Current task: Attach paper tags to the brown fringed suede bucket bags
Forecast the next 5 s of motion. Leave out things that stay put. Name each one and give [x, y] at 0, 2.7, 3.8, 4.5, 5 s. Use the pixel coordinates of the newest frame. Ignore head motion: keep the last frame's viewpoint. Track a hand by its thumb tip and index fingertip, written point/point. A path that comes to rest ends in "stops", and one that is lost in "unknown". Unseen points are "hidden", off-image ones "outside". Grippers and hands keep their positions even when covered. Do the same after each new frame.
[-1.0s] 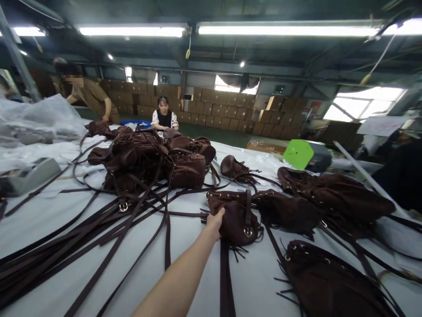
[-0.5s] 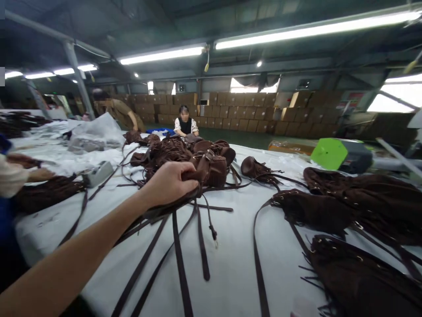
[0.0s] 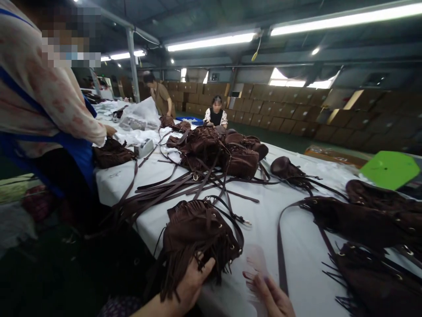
brown fringed suede bucket bag: [196, 241] [203, 239] [201, 244] [215, 250] [217, 237]
translucent pale pink comb: [256, 264] [274, 229] [242, 230] [235, 224] [237, 214]
left hand: [200, 287]/[215, 265] [194, 214]/[192, 216] [196, 209]/[197, 223] [213, 219]/[211, 222] [225, 201]/[220, 206]
right hand: [253, 272]/[245, 268] [267, 239]/[260, 244] [249, 237]/[238, 226] [241, 232]/[235, 229] [240, 226]/[234, 224]

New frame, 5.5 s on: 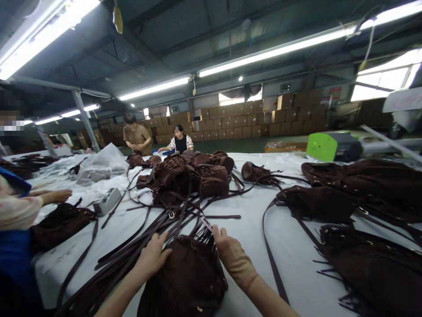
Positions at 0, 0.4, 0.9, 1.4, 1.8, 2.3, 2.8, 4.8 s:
brown fringed suede bucket bag: [186, 280] [192, 285] [195, 275] [196, 269] [197, 264] [191, 272] [198, 266] outside
translucent pale pink comb: [208, 225] [201, 233] [202, 226] [205, 230] [202, 235] [208, 245] [205, 232] hidden
left hand: [176, 245]/[175, 236] [186, 225]/[189, 236] [198, 224]/[200, 225] unknown
right hand: [223, 235]/[213, 225] [221, 240]/[209, 229] [220, 234]/[209, 223] [229, 247]/[215, 233] [225, 243]/[210, 230] [236, 259]/[219, 241] [231, 247]/[215, 229] unknown

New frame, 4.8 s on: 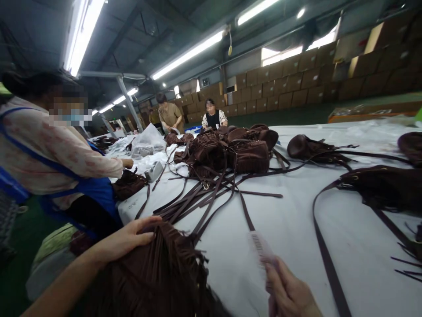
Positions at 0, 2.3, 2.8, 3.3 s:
brown fringed suede bucket bag: [157, 277] outside outside outside
translucent pale pink comb: hidden hidden [191, 298] [169, 298]
left hand: [157, 233]/[164, 222] [85, 294]/[109, 261] [14, 316]/[52, 276] outside/[92, 285]

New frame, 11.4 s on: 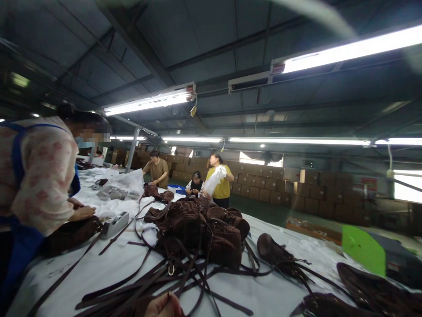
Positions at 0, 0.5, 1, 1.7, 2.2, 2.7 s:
translucent pale pink comb: hidden hidden outside hidden hidden [220, 310]

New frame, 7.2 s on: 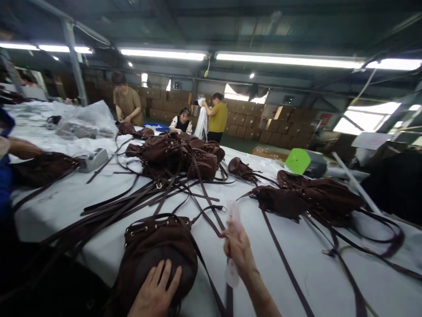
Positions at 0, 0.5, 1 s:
brown fringed suede bucket bag: [158, 260] [160, 224] [156, 251]
translucent pale pink comb: [234, 231] [225, 241] [217, 251]
left hand: [159, 291]/[181, 271] [142, 198]/[144, 197] [134, 222]/[141, 224]

